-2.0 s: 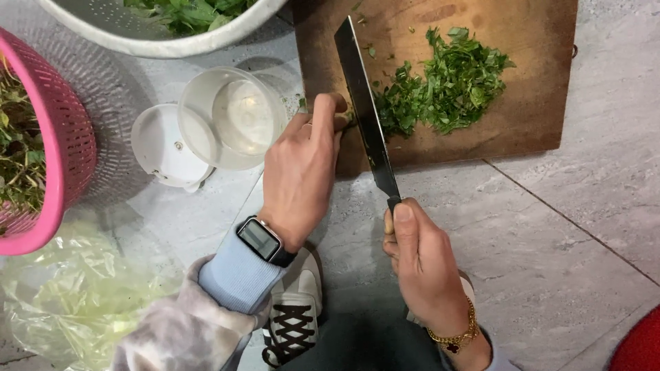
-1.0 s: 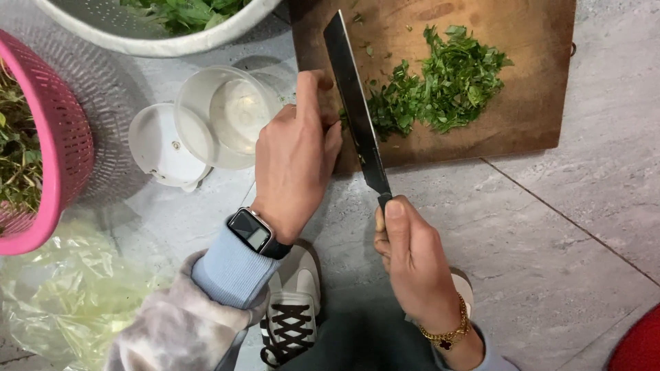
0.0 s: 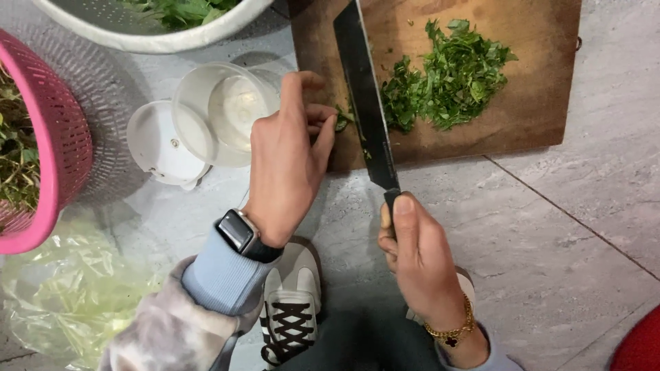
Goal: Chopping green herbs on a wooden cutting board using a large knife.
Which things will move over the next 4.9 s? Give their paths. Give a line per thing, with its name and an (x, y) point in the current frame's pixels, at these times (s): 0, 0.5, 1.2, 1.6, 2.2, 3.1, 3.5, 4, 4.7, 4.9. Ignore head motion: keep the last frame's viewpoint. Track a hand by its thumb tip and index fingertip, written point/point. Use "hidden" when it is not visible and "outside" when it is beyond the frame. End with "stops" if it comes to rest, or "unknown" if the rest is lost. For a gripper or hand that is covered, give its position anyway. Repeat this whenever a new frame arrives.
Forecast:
black cleaver knife: (368, 108) (363, 116) (381, 108) (381, 108) (381, 110) (376, 111) (364, 119) (356, 123) (367, 120) (353, 123)
left hand: (331, 127)/(316, 82) (336, 120)/(326, 101) (336, 138)/(337, 99) (340, 111)/(334, 102) (336, 134)/(326, 97) (339, 122)/(333, 102) (340, 121)/(331, 117) (339, 147)/(342, 120) (335, 145)/(335, 120) (340, 147)/(333, 127)
right hand: (403, 201)/(379, 228) (399, 203)/(379, 232) (414, 202)/(388, 226) (416, 201)/(391, 227) (415, 201)/(391, 228) (414, 203)/(387, 230) (403, 208)/(389, 239) (395, 202)/(386, 235) (405, 196)/(389, 230) (391, 196)/(375, 227)

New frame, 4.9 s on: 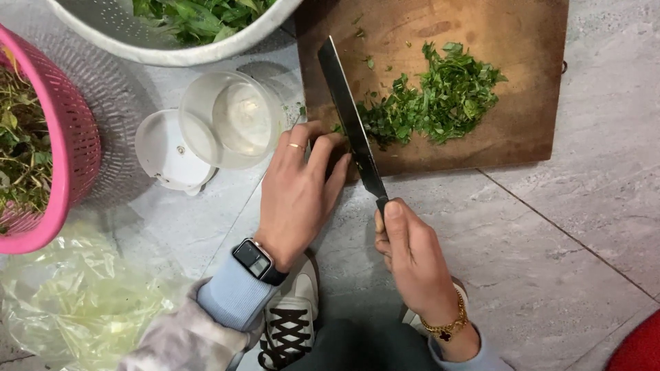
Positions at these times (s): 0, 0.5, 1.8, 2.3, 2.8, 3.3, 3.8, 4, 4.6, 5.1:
black cleaver knife: (357, 134) (363, 154) (360, 155) (360, 159) (356, 136) (429, 139) (433, 158) (441, 165) (440, 169) (452, 172)
left hand: (344, 158)/(337, 138) (339, 162)/(340, 137) (335, 170)/(324, 125) (331, 155)/(319, 112) (329, 151)/(320, 111) (357, 124)/(355, 80) (421, 157)/(366, 74) (397, 99)/(363, 57) (425, 135)/(378, 76) (392, 99)/(393, 73)
right hand: (392, 206)/(376, 235) (395, 225)/(387, 250) (395, 229)/(384, 259) (397, 227)/(388, 258) (389, 206)/(381, 233) (460, 218)/(423, 241) (471, 225)/(435, 254) (478, 232)/(441, 261) (480, 234)/(444, 265) (494, 240)/(453, 271)

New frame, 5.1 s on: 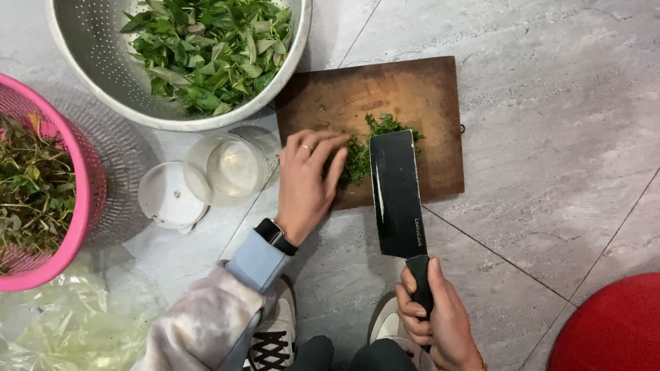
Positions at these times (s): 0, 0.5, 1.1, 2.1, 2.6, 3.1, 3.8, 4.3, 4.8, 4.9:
black cleaver knife: (399, 206) (381, 209) (381, 219) (398, 217) (410, 207) (404, 213) (406, 214) (386, 225) (383, 215) (388, 213)
round white plastic lid: (173, 196) (173, 196) (173, 196) (173, 196) (173, 196) (173, 196) (173, 196) (169, 196) (156, 190) (156, 190)
left hand: (347, 152)/(346, 135) (307, 147)/(328, 140) (298, 152)/(333, 144) (310, 172)/(357, 173) (287, 192)/(288, 179) (279, 166)/(276, 157) (310, 173)/(308, 169) (246, 191)/(232, 159) (412, 264)/(421, 210) (407, 251)/(417, 201)
right hand: (438, 258)/(411, 288) (418, 269)/(403, 292) (423, 282)/(407, 300) (445, 271)/(435, 295) (456, 269)/(438, 287) (446, 270)/(430, 289) (438, 276)/(444, 270) (422, 284)/(437, 262) (418, 275)/(430, 249) (418, 270)/(433, 247)

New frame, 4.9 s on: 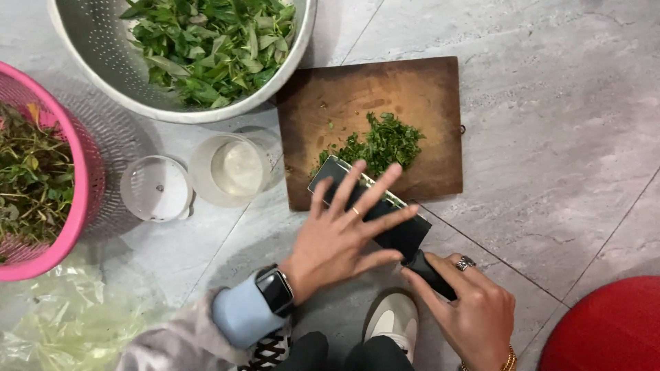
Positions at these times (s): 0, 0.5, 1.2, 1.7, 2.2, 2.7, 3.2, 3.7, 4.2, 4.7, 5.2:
black cleaver knife: (384, 220) (415, 225) (409, 154) (405, 141) (369, 134) (427, 107) (427, 170) (401, 194) (362, 186) (345, 179) (281, 189)
pile of chopped green herbs: (377, 146) (377, 146) (377, 146) (377, 146) (344, 156) (353, 152) (355, 153) (360, 159) (351, 156) (329, 148) (234, 183)
left hand: (402, 258)/(415, 208) (335, 175)/(334, 145) (328, 175)/(305, 134) (321, 156)/(300, 117) (295, 134)/(273, 98) (335, 134)/(325, 95) (331, 136)/(328, 100) (370, 164)/(362, 119) (376, 159)/(373, 121) (349, 143)/(351, 114) (255, 160)/(249, 157)
right hand: (413, 278)/(429, 256) (445, 290)/(461, 276) (430, 214)/(423, 216) (439, 189)/(423, 207) (420, 149)/(433, 162) (467, 154)/(452, 177) (461, 221)/(435, 236) (420, 244)/(387, 256) (373, 229)/(342, 243) (355, 221)/(326, 243) (312, 237)/(288, 261)

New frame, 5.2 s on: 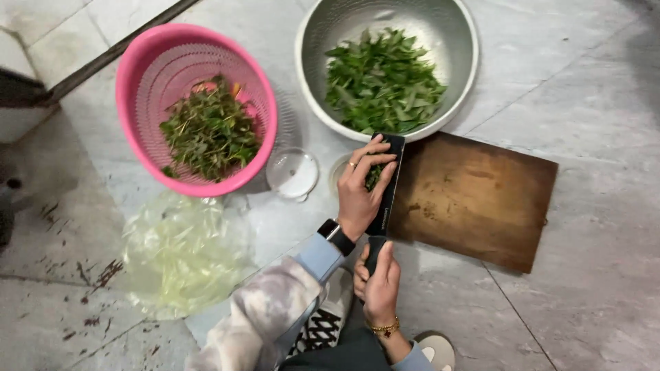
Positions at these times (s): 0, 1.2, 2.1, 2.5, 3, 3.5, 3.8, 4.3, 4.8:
pile of chopped green herbs: (373, 175) (360, 185) (348, 176) stops
left hand: (394, 166)/(392, 162) (352, 164)/(352, 157) (380, 212)/(348, 158) (351, 171)/(324, 142) (340, 166)/(328, 143) (354, 168)/(341, 145) (341, 164)/(334, 143) (345, 172)/(340, 158) (338, 174)/(340, 156)
right hand: (393, 245)/(363, 256) (402, 247)/(374, 261) (404, 238)/(374, 260) (406, 241)/(377, 265) (408, 244)/(378, 267) (408, 250)/(381, 271) stops

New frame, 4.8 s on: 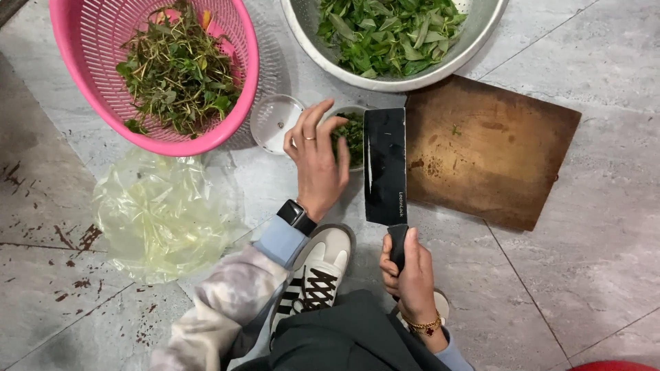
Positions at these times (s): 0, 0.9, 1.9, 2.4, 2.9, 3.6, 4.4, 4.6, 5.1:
black cleaver knife: (387, 176) (384, 181) (560, 221) (558, 232) (548, 219) (541, 224) (541, 227) (528, 227) (495, 225)
handful of whole green herb leaves: hidden hidden hidden hidden hidden hidden (403, 38) (403, 38) (480, 118)
left hand: (340, 142)/(343, 122) (359, 140)/(343, 125) (477, 136)/(466, 122) (476, 149)/(467, 145) (358, 175)/(371, 134) (390, 117)/(382, 109) (388, 36)/(404, 25) (383, 36)/(409, 17) (458, 121)/(494, 103)
right hand: (413, 230)/(384, 249) (413, 235)/(385, 252) (566, 290)/(512, 284) (564, 296)/(512, 291) (552, 284)/(502, 281) (545, 286)/(496, 283) (540, 286)/(494, 281) (529, 285)/(486, 281) (498, 284)/(459, 281)

